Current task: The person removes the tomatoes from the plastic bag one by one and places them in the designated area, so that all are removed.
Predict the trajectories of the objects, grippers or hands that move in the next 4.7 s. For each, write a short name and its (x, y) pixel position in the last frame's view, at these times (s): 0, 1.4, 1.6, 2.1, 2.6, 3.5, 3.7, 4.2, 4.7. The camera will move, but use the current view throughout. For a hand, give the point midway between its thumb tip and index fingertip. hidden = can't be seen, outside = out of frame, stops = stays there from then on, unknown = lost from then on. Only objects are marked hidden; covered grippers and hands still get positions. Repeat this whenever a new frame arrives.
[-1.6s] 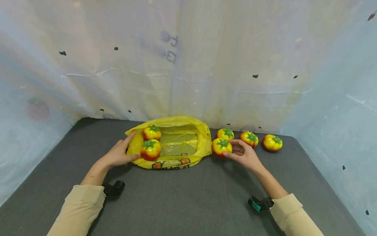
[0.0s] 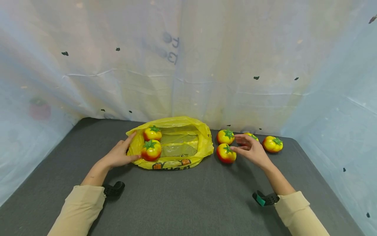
right hand: (231, 142) (194, 140) (188, 141) (178, 142) (170, 144) (155, 147) (152, 147) (151, 148) (154, 148)

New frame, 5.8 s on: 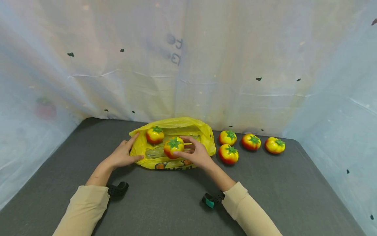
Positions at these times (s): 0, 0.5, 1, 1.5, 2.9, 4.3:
red and yellow tomato: (174, 147) (182, 144) (191, 142) (202, 138) (233, 130) (252, 151)
right hand: (174, 145) (183, 143) (193, 141) (204, 137) (236, 129) (255, 149)

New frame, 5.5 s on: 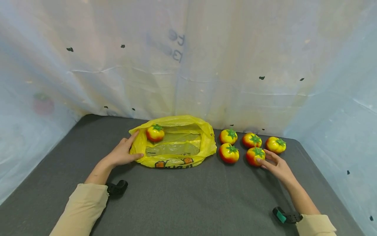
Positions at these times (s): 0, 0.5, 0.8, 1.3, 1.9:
right hand: (259, 154) (267, 147) (263, 136) (235, 129) (208, 128)

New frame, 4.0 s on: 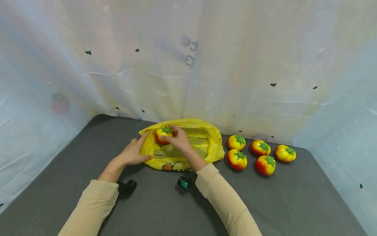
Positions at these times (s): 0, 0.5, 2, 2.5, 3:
red and yellow tomato: (163, 136) (161, 137) (163, 141) (168, 142) (176, 142)
right hand: (162, 131) (160, 134) (163, 141) (168, 143) (177, 143)

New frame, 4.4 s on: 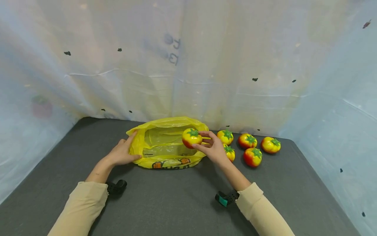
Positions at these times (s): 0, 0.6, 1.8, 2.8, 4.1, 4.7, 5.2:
red and yellow tomato: (192, 138) (207, 137) (230, 139) (251, 142) (273, 147) (281, 157) (280, 161)
right hand: (194, 140) (209, 138) (233, 142) (253, 143) (277, 149) (284, 159) (284, 163)

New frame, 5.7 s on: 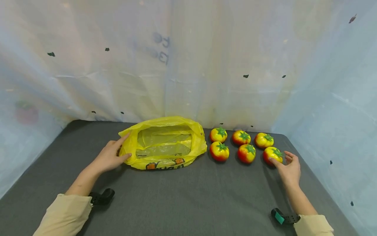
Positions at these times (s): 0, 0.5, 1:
right hand: (278, 155) (270, 144) (246, 141)

